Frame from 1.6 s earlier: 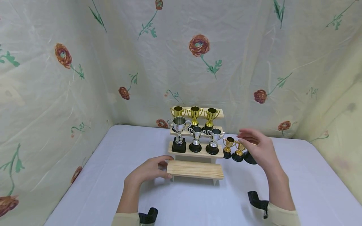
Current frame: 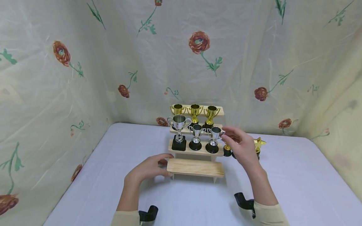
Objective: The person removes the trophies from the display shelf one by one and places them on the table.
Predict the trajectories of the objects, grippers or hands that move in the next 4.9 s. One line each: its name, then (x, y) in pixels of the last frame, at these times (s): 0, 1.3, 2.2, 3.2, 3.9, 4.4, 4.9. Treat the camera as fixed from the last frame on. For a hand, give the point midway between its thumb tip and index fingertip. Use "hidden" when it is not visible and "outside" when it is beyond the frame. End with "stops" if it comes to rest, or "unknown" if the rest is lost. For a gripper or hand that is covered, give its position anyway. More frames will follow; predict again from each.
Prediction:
small silver trophy with round base: (214, 140) (223, 140) (233, 141) (231, 148) (230, 152) (228, 155) (228, 155)
right hand: (226, 131) (235, 131) (245, 132) (242, 138) (240, 143) stops

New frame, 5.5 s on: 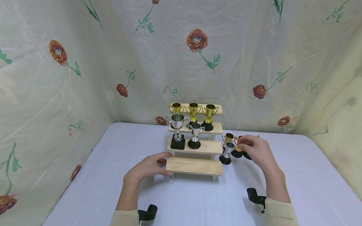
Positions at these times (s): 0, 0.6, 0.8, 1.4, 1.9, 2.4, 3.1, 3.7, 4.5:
right hand: (241, 141) (243, 133) (238, 133) (228, 134) (225, 132) (221, 132) (217, 129) (210, 129) (206, 129)

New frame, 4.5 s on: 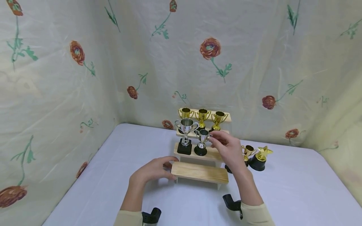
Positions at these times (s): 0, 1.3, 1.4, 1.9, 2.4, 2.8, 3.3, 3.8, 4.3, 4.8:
small silver trophy with round base: (202, 143) (214, 144) (216, 144) (220, 145) (227, 144) (233, 145) (238, 147) (242, 149) (246, 151) (249, 154)
right hand: (214, 135) (225, 136) (227, 136) (231, 135) (238, 135) (245, 135) (249, 137) (253, 139) (257, 141) (259, 142)

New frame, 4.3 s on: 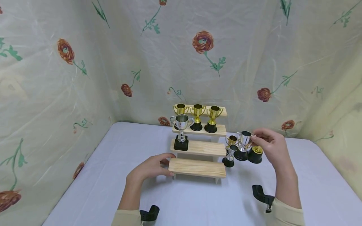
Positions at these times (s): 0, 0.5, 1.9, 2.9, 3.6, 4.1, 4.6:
small silver trophy with round base: (243, 145) (245, 148) (245, 152) (245, 155) (243, 158) stops
right hand: (253, 134) (255, 136) (254, 142) (254, 146) (253, 149) stops

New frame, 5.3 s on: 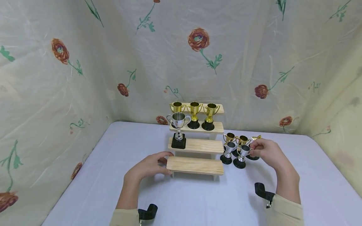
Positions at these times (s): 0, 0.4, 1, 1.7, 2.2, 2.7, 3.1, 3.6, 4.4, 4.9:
right hand: (251, 149) (251, 148) (251, 141) (242, 136) (237, 133) (225, 133) (224, 132) (216, 134) (202, 134) (198, 124)

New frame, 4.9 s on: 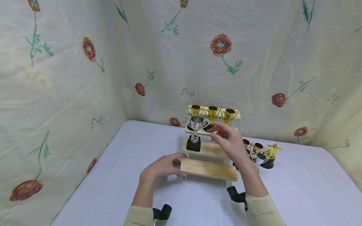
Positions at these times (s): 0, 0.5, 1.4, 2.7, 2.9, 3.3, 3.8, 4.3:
large silver trophy with square base: (195, 133) (195, 133) (201, 139) (217, 146) (220, 146) (227, 147) (239, 145) (250, 143)
right hand: (215, 128) (213, 123) (214, 129) (232, 136) (235, 134) (242, 135) (254, 134) (267, 132)

